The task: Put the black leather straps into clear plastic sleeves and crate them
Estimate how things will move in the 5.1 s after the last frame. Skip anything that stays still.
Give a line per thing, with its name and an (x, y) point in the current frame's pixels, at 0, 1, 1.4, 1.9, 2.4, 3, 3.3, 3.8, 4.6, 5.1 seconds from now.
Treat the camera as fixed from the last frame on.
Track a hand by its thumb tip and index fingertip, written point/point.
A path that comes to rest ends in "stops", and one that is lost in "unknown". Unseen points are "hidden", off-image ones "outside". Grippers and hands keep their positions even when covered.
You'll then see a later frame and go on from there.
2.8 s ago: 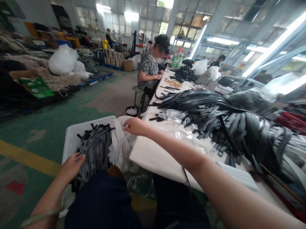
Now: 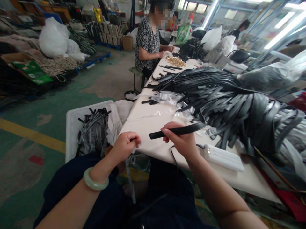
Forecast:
black leather strap: (196, 126) (185, 126) (175, 128) (187, 140) (219, 138) (208, 139) (203, 143) (203, 155) (178, 159) (168, 170)
clear plastic sleeve: (129, 178) (131, 177) (134, 174) (141, 173) (146, 173) (151, 172) (149, 171) (151, 180) (152, 177) (162, 173)
left hand: (140, 140)/(140, 146) (147, 147)/(146, 150) (148, 151)/(145, 155) (149, 160)/(147, 166) (162, 161)/(160, 161) (162, 163)/(161, 163) (159, 163)/(159, 163) (169, 169)/(166, 166) (157, 165)/(158, 167) (165, 164)/(168, 167)
right hand: (163, 131)/(163, 133) (150, 143)/(149, 142) (154, 143)/(148, 140) (172, 139)/(162, 140) (189, 134)/(178, 132) (200, 137)/(183, 139) (193, 139)/(180, 138) (180, 154)/(173, 153) (184, 148)/(174, 149) (189, 158)/(176, 148)

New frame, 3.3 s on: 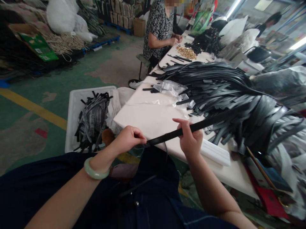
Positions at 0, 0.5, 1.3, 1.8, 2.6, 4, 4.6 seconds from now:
black leather strap: (191, 128) (188, 138) (166, 143) (154, 150) (175, 131) (80, 103) hidden
clear plastic sleeve: (137, 148) (136, 154) (139, 155) (148, 152) (165, 132) (80, 103) hidden
left hand: (148, 143)/(147, 143) (154, 147)/(153, 145) (146, 146)/(146, 148) (153, 145)/(155, 148) (132, 153)/(129, 157) (72, 115)/(73, 115) (120, 131)/(126, 137)
right hand: (182, 124)/(171, 123) (167, 135)/(161, 134) (173, 132)/(163, 133) (175, 141)/(165, 131) (215, 104)/(196, 118) (103, 79)/(106, 80) (117, 137)/(121, 144)

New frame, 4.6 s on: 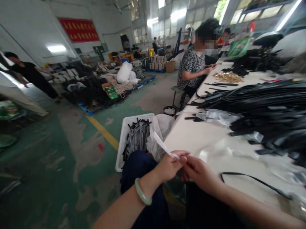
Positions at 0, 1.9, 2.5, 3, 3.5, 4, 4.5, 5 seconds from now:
clear plastic sleeve: (165, 148) (220, 186) (213, 170) (192, 153) (186, 155) (186, 159) stops
black leather strap: hidden hidden hidden outside (268, 137) (255, 132) (256, 131) (258, 134)
left hand: (186, 158)/(187, 164) (217, 195)/(208, 177) (217, 168)/(216, 168) (197, 140)/(197, 138) (193, 142)/(196, 139) (189, 143)/(194, 144) (189, 145)/(193, 144) (192, 148)/(196, 146)
right hand: (180, 162)/(182, 170) (238, 202)/(227, 191) outside outside (245, 138)/(239, 136) (220, 139)/(218, 138) (222, 138)/(220, 137) (219, 140)/(216, 138)

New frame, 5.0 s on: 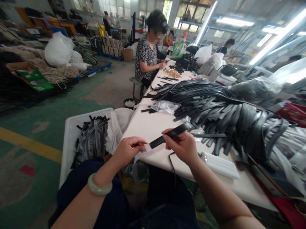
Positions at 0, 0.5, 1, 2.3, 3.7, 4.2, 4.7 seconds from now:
clear plastic sleeve: (136, 165) (134, 165) (136, 167) (136, 175) (146, 173) (142, 168) (150, 166)
black leather strap: (187, 126) (189, 128) (177, 136) (165, 144) (157, 155) (153, 155) (153, 160)
left hand: (144, 148)/(147, 144) (145, 151)/(149, 147) (149, 155)/(151, 149) (150, 160)/(151, 153) (155, 159)/(151, 160) (155, 165)/(156, 159) (152, 181)/(144, 184)
right hand: (163, 136)/(162, 134) (165, 142)/(161, 139) (158, 147)/(154, 142) (158, 145)/(153, 144) (158, 153)/(160, 158) (162, 147)/(164, 157) (188, 162)/(183, 148)

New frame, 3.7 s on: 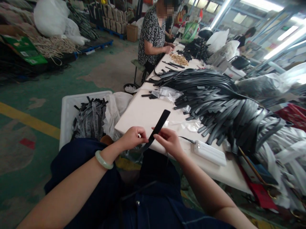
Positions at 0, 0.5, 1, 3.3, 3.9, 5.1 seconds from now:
clear plastic sleeve: (140, 153) (136, 147) (145, 145) (76, 118) hidden hidden
black leather strap: (152, 137) (149, 136) (148, 141) (76, 118) hidden hidden
clear plastic sleeve: hidden hidden hidden hidden (168, 121) (144, 121)
left hand: (150, 141)/(146, 141) (149, 145)/(151, 140) (145, 159)/(137, 161) (79, 132)/(79, 137) (153, 129)/(154, 123) (138, 110)/(134, 111)
right hand: (154, 135)/(155, 140) (158, 129)/(159, 138) (183, 142)/(180, 130) (113, 109)/(113, 105) (172, 120)/(170, 120) (154, 127)/(154, 122)

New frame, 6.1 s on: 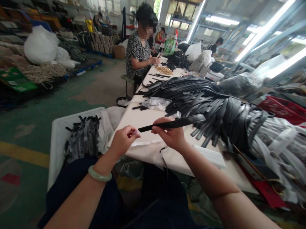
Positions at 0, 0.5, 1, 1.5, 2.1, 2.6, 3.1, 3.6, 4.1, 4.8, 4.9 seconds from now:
clear plastic sleeve: (151, 146) (145, 148) (140, 152) (123, 166) (105, 176) (108, 183) (117, 167) (115, 165) (114, 168) (153, 147) (149, 138)
black leather strap: (189, 120) (175, 123) (169, 115) (161, 120) (144, 122) (145, 129) (145, 128) (144, 133) (142, 141) (164, 136) (159, 134)
left hand: (140, 135)/(137, 133) (137, 135)/(136, 135) (133, 137)/(132, 138) (121, 147)/(122, 133) (121, 151)/(121, 138) (128, 148)/(127, 134) (133, 146)/(132, 131) (131, 147)/(131, 133) (134, 149)/(135, 133) (133, 185)/(140, 176) (139, 168)/(135, 172)
right hand: (153, 129)/(154, 129) (146, 130)/(147, 131) (138, 129)/(141, 132) (128, 131)/(133, 134) (126, 130)/(125, 138) (128, 137)/(124, 136) (143, 125)/(137, 126) (144, 125)/(139, 127) (142, 139)/(136, 140) (199, 100)/(191, 104) (212, 102)/(190, 105)

